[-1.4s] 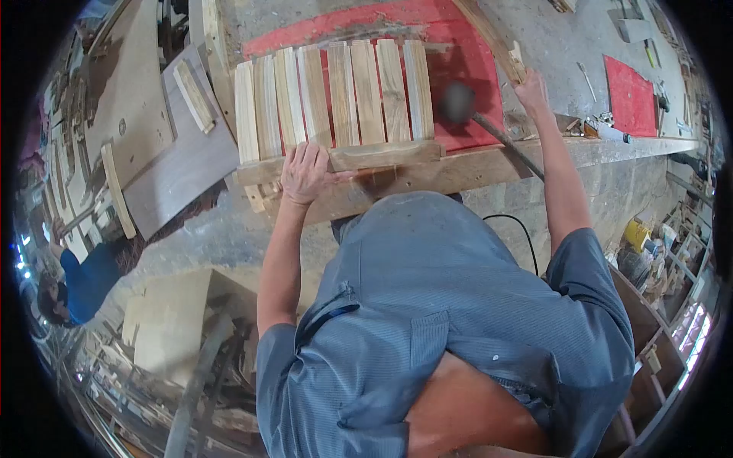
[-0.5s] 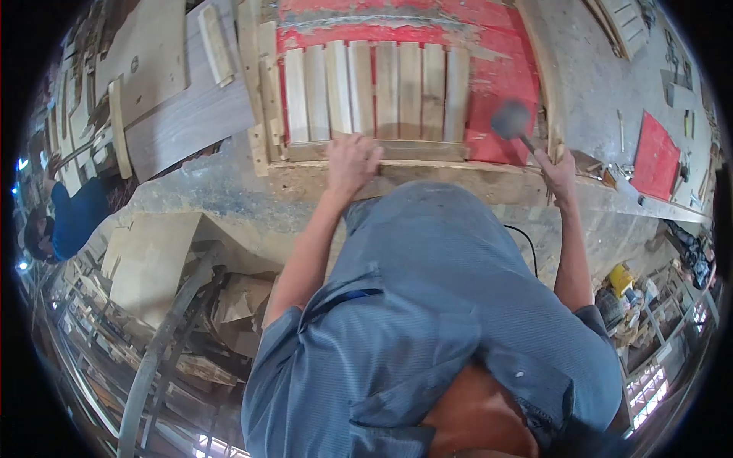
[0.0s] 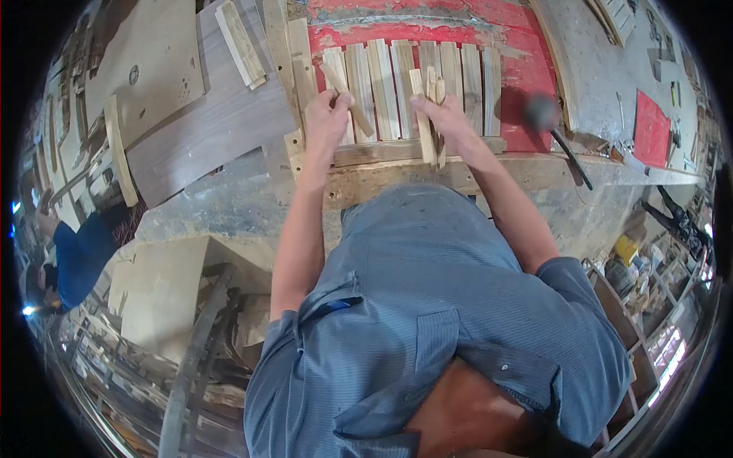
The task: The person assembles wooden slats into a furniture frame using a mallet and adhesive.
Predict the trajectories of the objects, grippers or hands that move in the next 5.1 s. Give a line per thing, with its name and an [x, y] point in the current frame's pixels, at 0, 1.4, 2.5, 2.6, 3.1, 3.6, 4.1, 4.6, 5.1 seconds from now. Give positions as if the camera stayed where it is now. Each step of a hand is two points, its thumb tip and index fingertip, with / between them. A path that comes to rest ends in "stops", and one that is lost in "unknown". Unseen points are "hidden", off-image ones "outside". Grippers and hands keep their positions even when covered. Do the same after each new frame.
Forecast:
bunch of thin wooden spacer strips: [428, 112] [384, 79] [412, 79] [414, 82] [395, 73] [426, 62] [419, 59] [457, 74] [440, 58]
left hand: [349, 92]/[352, 100] [364, 41]/[369, 35] [382, 50]/[398, 38] [383, 52]/[391, 40] [380, 52]/[393, 40] [403, 46]/[411, 37] [398, 44]/[396, 32] [438, 43]/[436, 34] [427, 44]/[427, 37]
right hand: [411, 101]/[412, 103] [374, 93]/[381, 91] [403, 77]/[410, 74] [407, 83]/[412, 80] [395, 81]/[402, 77] [415, 67]/[429, 66] [412, 57]/[421, 55] [446, 73]/[455, 68] [430, 60]/[438, 61]

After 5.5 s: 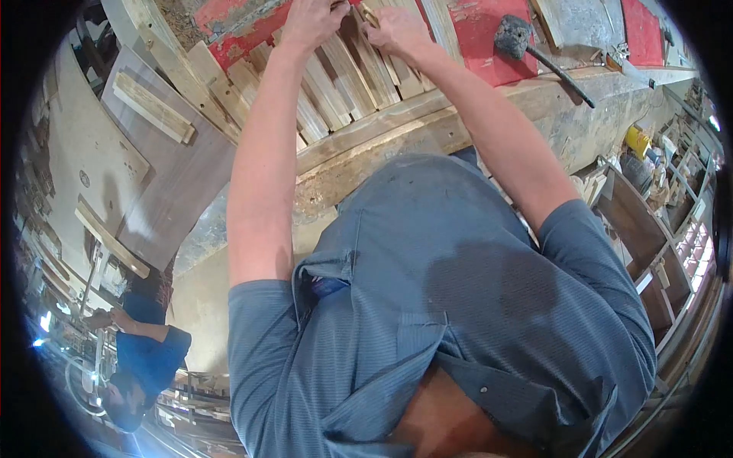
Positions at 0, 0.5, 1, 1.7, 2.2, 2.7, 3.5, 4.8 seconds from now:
black rubber mallet: [515, 39] [515, 39] [515, 39] [515, 39] [515, 39] [515, 39] [514, 38] [503, 28]
curved wooden rail: [546, 23] [546, 23] [546, 23] [546, 23] outside outside outside outside
bunch of thin wooden spacer strips: [370, 18] [406, 8] [387, 26] outside hidden hidden hidden hidden
left hand: [348, 8]/outside [366, 0]/outside [369, 0]/outside [366, 2]/outside [351, 61]/[344, 49] outside outside outside
right hand: [365, 27]/[380, 24] [395, 17]/[405, 8] [388, 36]/[406, 32] [421, 2]/[427, 3] outside outside [530, 50]/[536, 38] [503, 50]/[505, 40]

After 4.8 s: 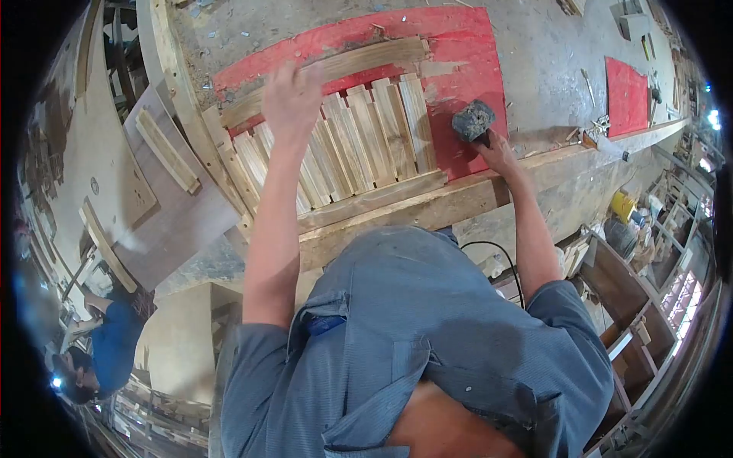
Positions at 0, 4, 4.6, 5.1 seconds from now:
black rubber mallet: [474, 123] hidden outside outside
curved wooden rail: [326, 71] hidden [298, 97] [294, 100]

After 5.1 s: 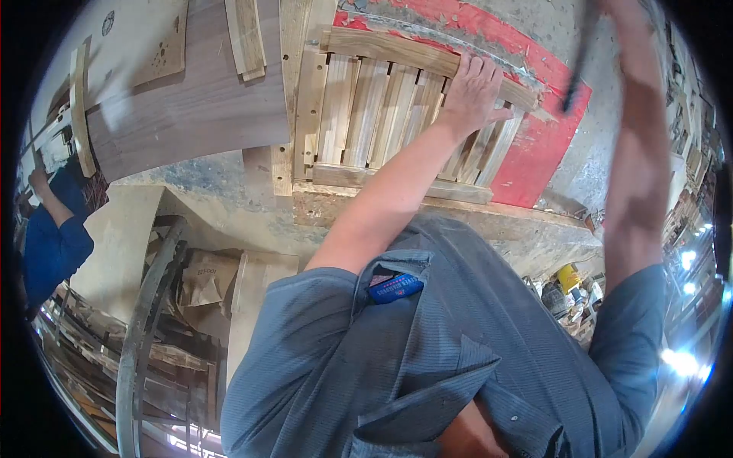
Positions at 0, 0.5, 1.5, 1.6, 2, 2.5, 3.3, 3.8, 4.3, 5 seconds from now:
black rubber mallet: [582, 52] [612, 78] [529, 173] stops
slatted wooden panel: [410, 117] [410, 117] [446, 207] [470, 202] [643, 145] [625, 101] [656, 134] [646, 104] [645, 78] [645, 78]
curved wooden rail: [433, 57] [445, 64] [479, 241] [501, 253] [634, 173] [616, 91] [643, 119] [633, 94] [635, 69] [635, 69]
single thin wooden strip: hidden hidden hidden hidden hidden hidden [645, 175] [605, 153] [562, 215] hidden
left hand: [509, 114]/[498, 68] [417, 61]/[407, 37] [472, 360]/[471, 371] [505, 370]/[518, 379] [601, 214]/[633, 195] [435, 196]/[428, 164] [438, 195]/[429, 167] [405, 165]/[386, 142] [402, 146]/[363, 130] [269, 151]/[252, 124]
right hand: outside [627, 41]/[624, 11] [564, 246]/[546, 234] [579, 269]/[554, 261] [634, 234]/[638, 218] [619, 148]/[614, 148] [657, 190]/[653, 189] [630, 136]/[627, 138] [557, 212]/[554, 211] [419, 161]/[476, 125]

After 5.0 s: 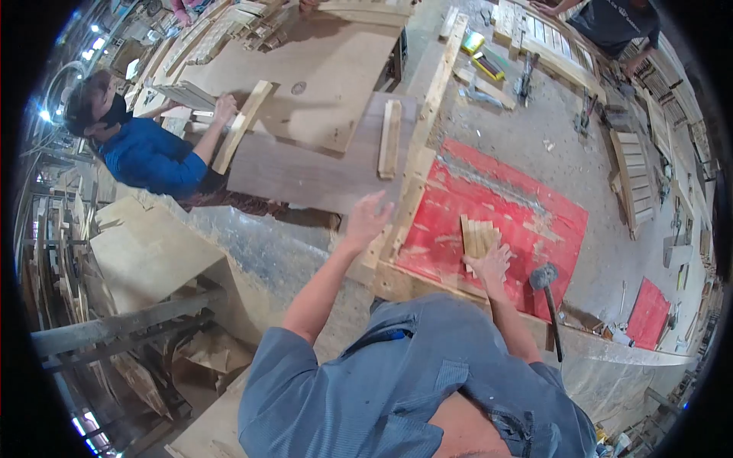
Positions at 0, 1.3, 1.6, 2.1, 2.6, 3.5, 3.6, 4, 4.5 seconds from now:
bunch of thin wooden spacer strips: [479, 240] [461, 241] [474, 227] [416, 147] [575, 270] [554, 285] [515, 268] [468, 209] [463, 207]
slatted wooden panel: hidden [351, 53] [343, 60] [391, 115] [472, 225] [471, 247] stops
curved wooden rail: hidden [354, 76] [352, 82] [381, 172] [578, 241] [572, 245] stops
left hand: [394, 207]/[385, 194] [353, 82]/[338, 70] [351, 91]/[335, 81] [388, 187]/[369, 166] [464, 277]/[460, 257] [489, 286]/[482, 281] [497, 272]/[491, 272] [440, 217]/[434, 217] [452, 188]/[454, 185]
right hand: [468, 259]/[504, 234] [464, 252]/[468, 243] [468, 233]/[473, 228] [433, 158]/[441, 144] [566, 275]/[573, 274] [551, 279]/[544, 280] [521, 257]/[514, 253] [462, 214]/[467, 218] [454, 218]/[461, 220]

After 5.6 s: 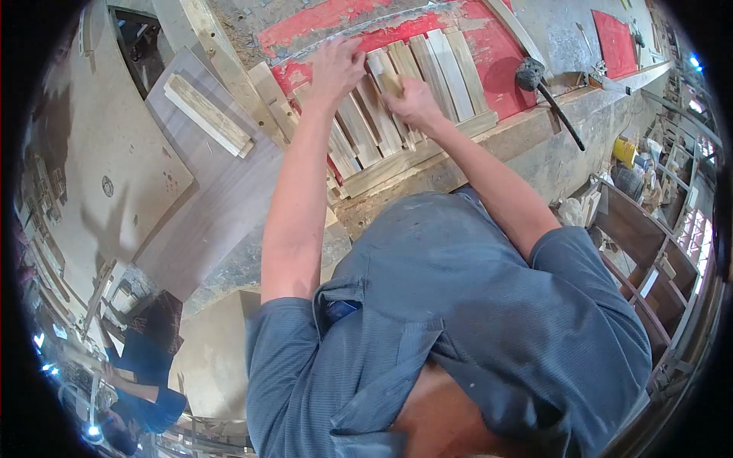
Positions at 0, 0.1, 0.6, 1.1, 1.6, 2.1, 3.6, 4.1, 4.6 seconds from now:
bunch of thin wooden spacer strips: [387, 78] [405, 66] [428, 54] [443, 79] hidden hidden hidden hidden hidden
curved wooden rail: [515, 30] [515, 30] [515, 30] [515, 30] [515, 30] [515, 30] [408, 26] [374, 41] outside
left hand: [361, 56]/[362, 44] [371, 56]/[373, 46] [397, 49]/[399, 39] [417, 40]/[416, 32] [435, 38]/[434, 25] [437, 45]/[444, 32] [430, 41]/[409, 15] [412, 39]/[390, 25] outside
right hand: [388, 92]/[399, 87] [394, 81]/[407, 78] [418, 62]/[431, 59] [434, 72]/[442, 79] [449, 76]/[451, 76] [451, 52]/[455, 58] [501, 2]/outside [532, 72]/[534, 71] [536, 74]/[529, 84]

